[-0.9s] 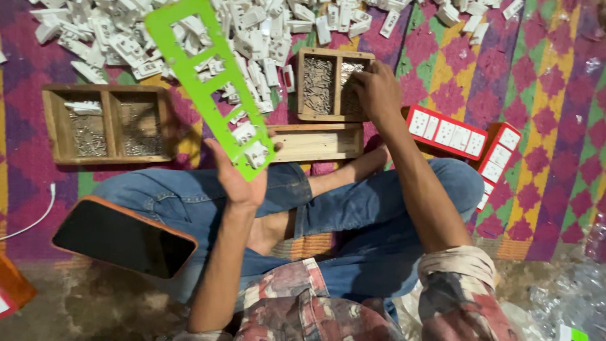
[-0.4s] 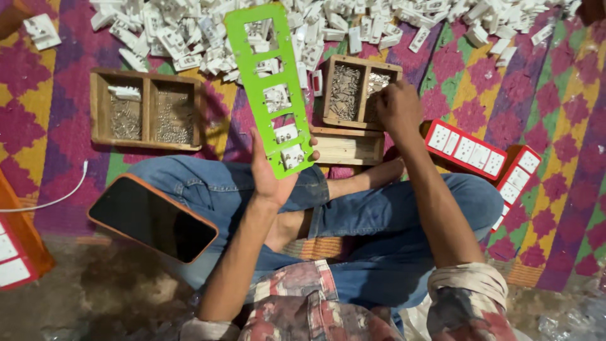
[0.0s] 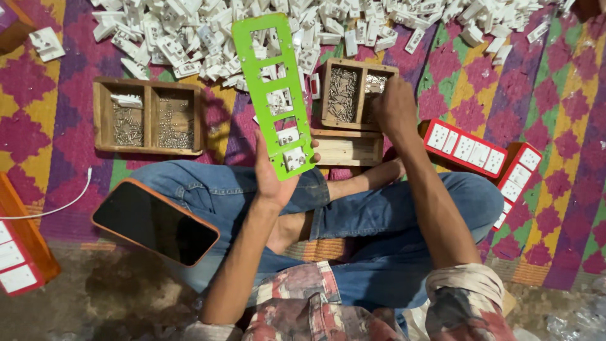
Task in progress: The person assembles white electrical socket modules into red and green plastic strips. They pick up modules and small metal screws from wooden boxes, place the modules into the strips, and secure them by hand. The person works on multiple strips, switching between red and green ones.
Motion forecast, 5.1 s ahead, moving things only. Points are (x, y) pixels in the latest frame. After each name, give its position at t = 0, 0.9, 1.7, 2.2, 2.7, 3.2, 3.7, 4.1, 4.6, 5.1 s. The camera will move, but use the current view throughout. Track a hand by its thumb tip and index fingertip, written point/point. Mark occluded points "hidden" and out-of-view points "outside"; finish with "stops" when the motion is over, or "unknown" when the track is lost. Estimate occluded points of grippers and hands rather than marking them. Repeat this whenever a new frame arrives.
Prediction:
green plastic strip with white socket modules: (276, 96) (297, 96) (301, 101) (304, 102) (301, 101) (303, 101) (308, 100) (321, 101) (307, 101) (278, 96)
left hand: (254, 132)/(298, 121) (271, 135)/(308, 129) (273, 135)/(303, 130) (275, 135)/(306, 130) (274, 134)/(306, 129) (274, 133)/(306, 126) (279, 135)/(309, 133) (292, 141)/(313, 141) (282, 138)/(310, 132) (257, 131)/(292, 118)
right hand: (383, 96)/(389, 90) (323, 147)/(323, 139) (316, 148)/(318, 140) (318, 145)/(320, 138) (316, 145)/(321, 142) (318, 146)/(320, 140) (317, 142)/(323, 137) (322, 138)/(327, 143) (329, 137)/(332, 141) (306, 156)/(310, 134)

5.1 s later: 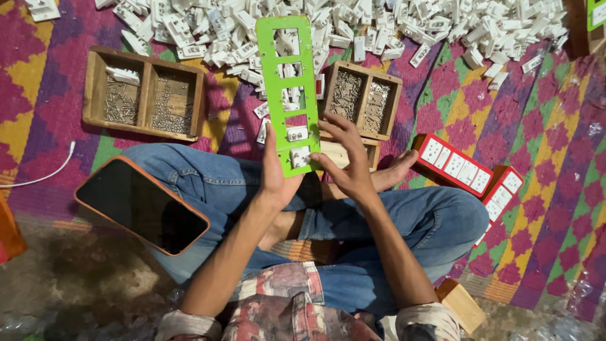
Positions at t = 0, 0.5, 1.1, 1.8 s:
left hand: (267, 128)/(302, 119) (266, 129)/(300, 118) (265, 128)/(299, 120) (284, 134)/(296, 119)

